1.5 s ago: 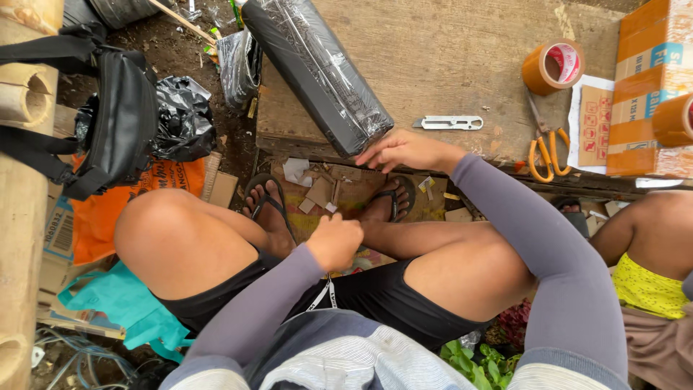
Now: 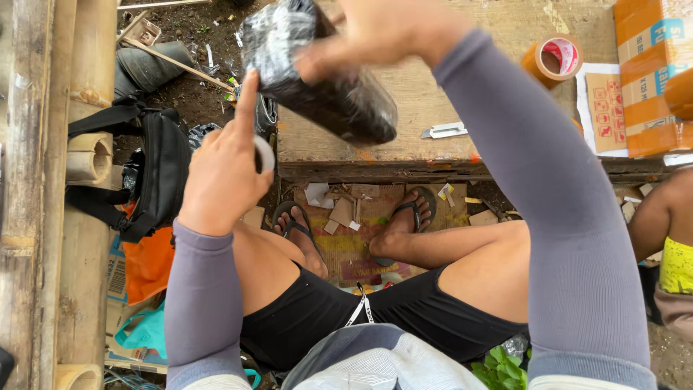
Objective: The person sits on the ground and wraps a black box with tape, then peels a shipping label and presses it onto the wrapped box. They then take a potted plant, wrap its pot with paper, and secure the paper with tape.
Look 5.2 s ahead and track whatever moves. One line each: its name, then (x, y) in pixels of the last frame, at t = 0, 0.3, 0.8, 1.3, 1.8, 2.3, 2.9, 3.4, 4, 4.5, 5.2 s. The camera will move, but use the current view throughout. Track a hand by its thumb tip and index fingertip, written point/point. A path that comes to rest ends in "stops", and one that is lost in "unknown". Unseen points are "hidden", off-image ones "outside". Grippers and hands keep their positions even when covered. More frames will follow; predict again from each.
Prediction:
black plastic-wrapped box: hidden (275, 87) (353, 110) (373, 100) (373, 100) (394, 106) (372, 92) (372, 92) (372, 92) (372, 92) (380, 84)
clear whitish tape roll: (263, 155) (264, 167) (264, 184) (347, 115) (359, 149) (391, 146) (440, 111) (372, 131) (369, 145) stops
left hand: (262, 165)/(246, 72) (226, 175)/(191, 89) (264, 187)/(265, 138) (337, 87)/(327, 73) (314, 58)/(305, 55) (366, 181)/(356, 116) (360, 112)/(388, 129) (353, 95)/(353, 103) (345, 71)/(335, 79) (328, 81)/(321, 53) (341, 144)/(338, 67)

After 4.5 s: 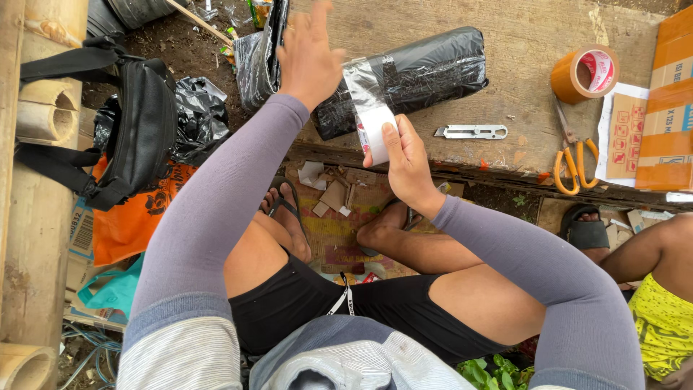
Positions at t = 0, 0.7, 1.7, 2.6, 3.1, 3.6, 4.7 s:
black plastic-wrapped box: (398, 81) (404, 69) (394, 42) (391, 35) (388, 23) (371, 18) (366, 39)
clear whitish tape roll: (377, 134) (379, 136) (374, 97) (373, 90) (331, 24) (360, 88) (369, 118)
left hand: (341, 54)/(338, 19) (346, 127)/(355, 40) (345, 101)/(325, 34) (345, 90)/(316, 22) (339, 88)/(306, 3) (337, 68)/outside (373, 116)/(362, 81)
right hand: (387, 125)/(376, 136) (388, 119)/(381, 130) (383, 69)/(381, 85) (381, 69)/(377, 79) outside/(326, 14) (366, 63)/(362, 77) (396, 130)/(386, 116)

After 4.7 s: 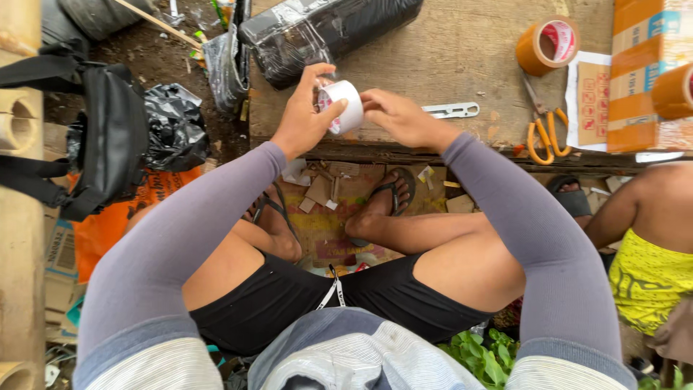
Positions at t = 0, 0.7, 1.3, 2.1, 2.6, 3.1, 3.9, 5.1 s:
black plastic-wrapped box: (330, 27) (330, 27) (331, 27) (343, 20) (343, 20) (343, 20) (338, 69) (315, 41)
clear whitish tape roll: (340, 107) (341, 109) (325, 135) (333, 78) (376, 28) (391, 43) (384, 41) (384, 54)
left hand: (343, 105)/(329, 71) (348, 103)/(311, 85) (334, 144)/(332, 124) (347, 44)/(344, 31) outside outside (350, 95)/(340, 5) (352, 85)/outside
right hand: (368, 117)/(358, 105) (361, 39)/(344, 49) (309, 64)/(295, 9) (398, 117)/(408, 68) (372, 66)/(386, 48) (392, 36)/(398, 56) (389, 38)/(383, 31) (393, 29)/(385, 32)

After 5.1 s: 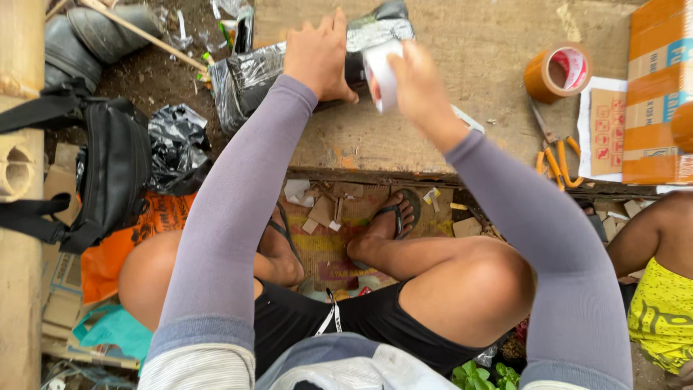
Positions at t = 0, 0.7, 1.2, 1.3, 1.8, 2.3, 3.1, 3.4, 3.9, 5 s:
black plastic-wrapped box: (314, 63) (325, 66) (330, 60) (330, 65) (328, 68) (324, 69) (324, 69) (324, 69) (310, 46) (345, 41)
clear whitish tape roll: (384, 76) (388, 39) (377, 119) (377, 125) (382, 144) (381, 145) (376, 145) (371, 161) (42, 241) (449, 113)
silver utility knife: (468, 119) (468, 119) (468, 119) (468, 119) (468, 119) (437, 98) (429, 117) (445, 116) stops
left hand: (353, 105)/(337, 11) (355, 97)/(341, 18) (358, 97)/(389, 33) (359, 105)/(402, 54) (350, 93)/(408, 95) (391, 141)/(370, 117) (391, 141)/(373, 114) (386, 152)/(378, 137) (96, 222)/(61, 175) unknown
right hand: (393, 51)/(385, 53) (398, 9)/(386, 22) (386, 97)/(373, 105) (384, 108)/(372, 114) (382, 138)/(374, 137) (439, 118)/(431, 103) (435, 116)/(428, 113) (369, 101)/(371, 51) (372, 88)/(363, 6) (339, 134)/(345, 82)

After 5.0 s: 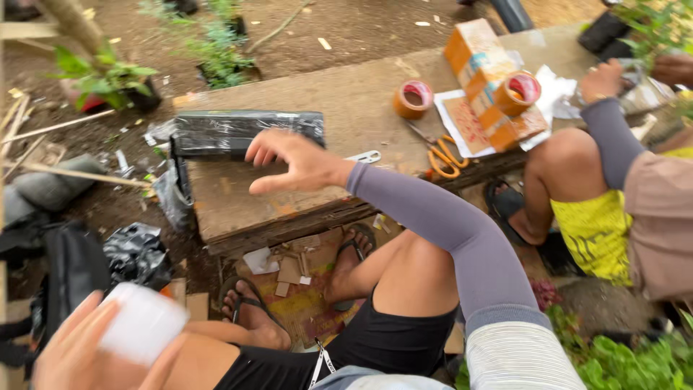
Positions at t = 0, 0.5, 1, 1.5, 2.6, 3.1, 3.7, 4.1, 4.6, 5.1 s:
black plastic-wrapped box: (249, 132) (249, 132) (249, 132) (249, 132) (250, 139) (250, 106) (204, 138) (208, 152) (255, 162) (259, 158)
clear whitish tape roll: (331, 150) (393, 116) (404, 151) (398, 156) (402, 147) stops
right hand: (261, 192)/(254, 156) (396, 138)/(397, 126) (383, 140)/(393, 124) (374, 141)/(382, 127) (308, 164)/(295, 114) (284, 139)/(282, 121) (268, 177)/(258, 140) (293, 185)/(269, 128) (326, 156)/(276, 118) (257, 265)/(218, 263)

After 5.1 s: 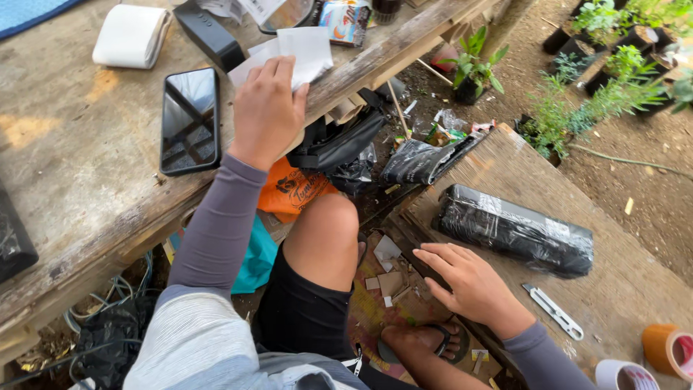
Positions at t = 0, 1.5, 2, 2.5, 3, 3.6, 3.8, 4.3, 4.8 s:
stack of white shipping labels: (290, 56) (486, 284) (495, 288) (495, 292) (496, 292) (497, 290) (497, 290) (490, 291) (484, 178)
single white shipping label: hidden (502, 285) (511, 289) (514, 291) (514, 292) (552, 273) (552, 274) (537, 277) (620, 273)
left hand: (304, 86)/(292, 58) (496, 258)/(517, 227) (493, 261)/(515, 229) (494, 264)/(510, 234) (492, 268)/(510, 236) (495, 266)/(509, 236) (494, 267)/(510, 237) (492, 267)/(510, 236) (456, 170)/(474, 135)
right hand: (430, 284)/(418, 251) (504, 302)/(502, 289) (517, 302)/(519, 292) (539, 297)/(539, 285) (541, 296)/(544, 286) (582, 294)/(564, 278) (586, 296)/(566, 279) (573, 296)/(563, 287) (642, 304)/(631, 293)

